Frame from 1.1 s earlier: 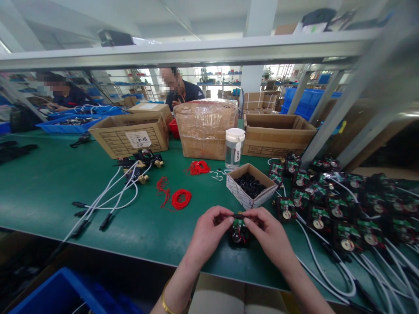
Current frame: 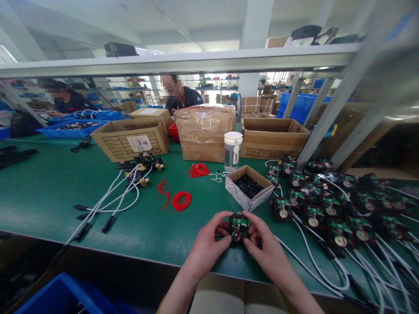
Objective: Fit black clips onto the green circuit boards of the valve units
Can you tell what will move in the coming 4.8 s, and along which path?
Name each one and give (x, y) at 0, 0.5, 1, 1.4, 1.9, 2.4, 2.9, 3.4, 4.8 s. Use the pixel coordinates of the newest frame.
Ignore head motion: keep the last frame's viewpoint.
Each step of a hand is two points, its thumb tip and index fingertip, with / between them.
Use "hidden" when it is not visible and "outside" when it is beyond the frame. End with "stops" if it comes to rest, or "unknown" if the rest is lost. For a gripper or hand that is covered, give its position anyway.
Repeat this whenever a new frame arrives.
small black clip: hidden hidden hidden hidden hidden hidden (246, 178) (258, 222) (251, 228)
left hand: (231, 240)/(233, 216) (235, 244)/(233, 216) (233, 244)/(233, 217) (230, 245)/(232, 216) (221, 250)/(230, 214) (230, 253)/(232, 214) (232, 248)/(234, 216) stops
right hand: (247, 239)/(242, 215) (245, 241)/(242, 215) (246, 241)/(242, 215) (248, 240)/(241, 215) (261, 188)/(255, 185) (240, 188)/(245, 186) (249, 183)/(242, 178) (259, 225)/(258, 213) (254, 229)/(253, 231)

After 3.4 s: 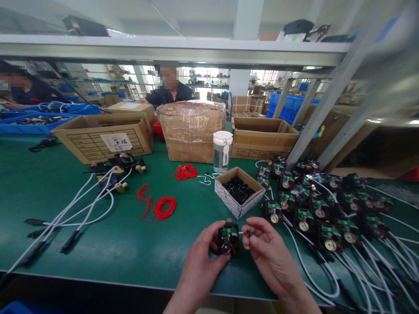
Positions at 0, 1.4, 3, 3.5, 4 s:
black valve unit with green circuit board and white cable: (228, 239) (230, 241) (231, 241) (248, 241) (269, 242)
small black clip: (249, 233) (241, 239) hidden hidden hidden
right hand: (251, 238)/(249, 222) (244, 241)/(244, 241) (242, 244)/(242, 243) (257, 275)/(249, 235) (349, 274)/(346, 289)

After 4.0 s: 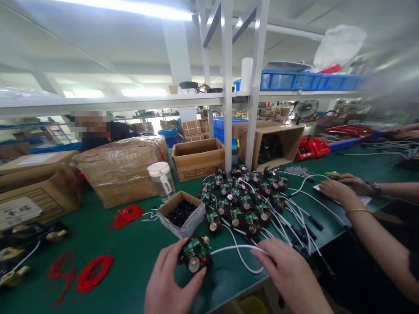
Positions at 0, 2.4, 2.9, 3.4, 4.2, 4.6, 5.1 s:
black valve unit with green circuit board and white cable: (196, 255) hidden hidden (221, 235) stops
black valve unit with green circuit board and white cable: hidden outside hidden (118, 281) (158, 276) (152, 281) (151, 277)
left hand: (198, 264)/(188, 240) outside unknown

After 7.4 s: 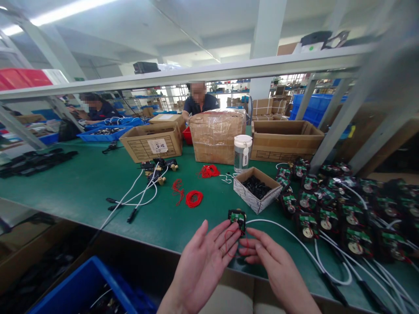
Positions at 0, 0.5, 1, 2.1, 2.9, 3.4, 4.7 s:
short red wire: (225, 245) (230, 241) (234, 253) hidden hidden hidden hidden
left hand: (208, 220)/(231, 220) (225, 236)/(231, 227) (238, 256)/(242, 260) (229, 218)/(231, 220) (226, 218)/(230, 222) (228, 214)/(232, 216) (228, 211)/(232, 212)
right hand: (252, 237)/(244, 232) (248, 243)/(242, 232) (247, 255)/(233, 243) (241, 216)/(238, 223) (243, 218)/(239, 224) (244, 215)/(241, 219) (245, 211)/(242, 213)

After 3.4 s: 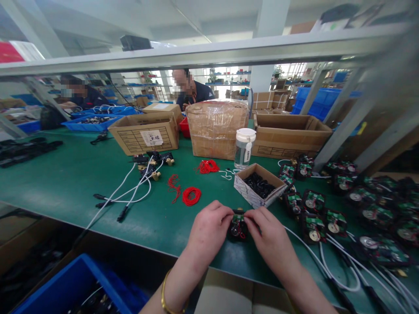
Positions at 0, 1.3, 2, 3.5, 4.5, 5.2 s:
left hand: (230, 215)/(234, 218) (230, 212)/(234, 213) (231, 212)/(235, 213) (235, 237)/(233, 212) (229, 247)/(235, 213) (241, 241)/(243, 211)
right hand: (248, 217)/(244, 221) (249, 212)/(245, 214) (245, 212)/(244, 214) (247, 235)/(243, 213) (265, 188)/(259, 188) (256, 175)/(257, 180)

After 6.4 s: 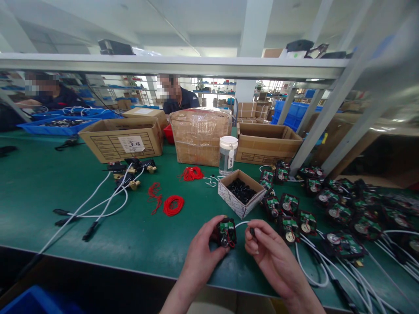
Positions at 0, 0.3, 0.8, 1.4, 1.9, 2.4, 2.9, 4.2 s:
black valve unit with green circuit board and white cable: (226, 233) (226, 233) (226, 234) (226, 234) (225, 233) (225, 233) (225, 238) (283, 213)
small black clip: (252, 231) (249, 234) (244, 237) hidden hidden hidden hidden hidden
left hand: (224, 248)/(225, 218) (224, 249)/(225, 218) (223, 250)/(225, 218) (223, 248)/(225, 219) (222, 248)/(225, 219) (224, 247)/(226, 220) (223, 253)/(225, 223) (288, 228)/(281, 199)
right hand: (257, 229)/(250, 225) (252, 232)/(246, 230) (248, 235)/(244, 235) (234, 236)/(231, 236) (235, 235)/(232, 238) (233, 234)/(233, 234) (254, 236)/(243, 222) (294, 232)/(315, 219)

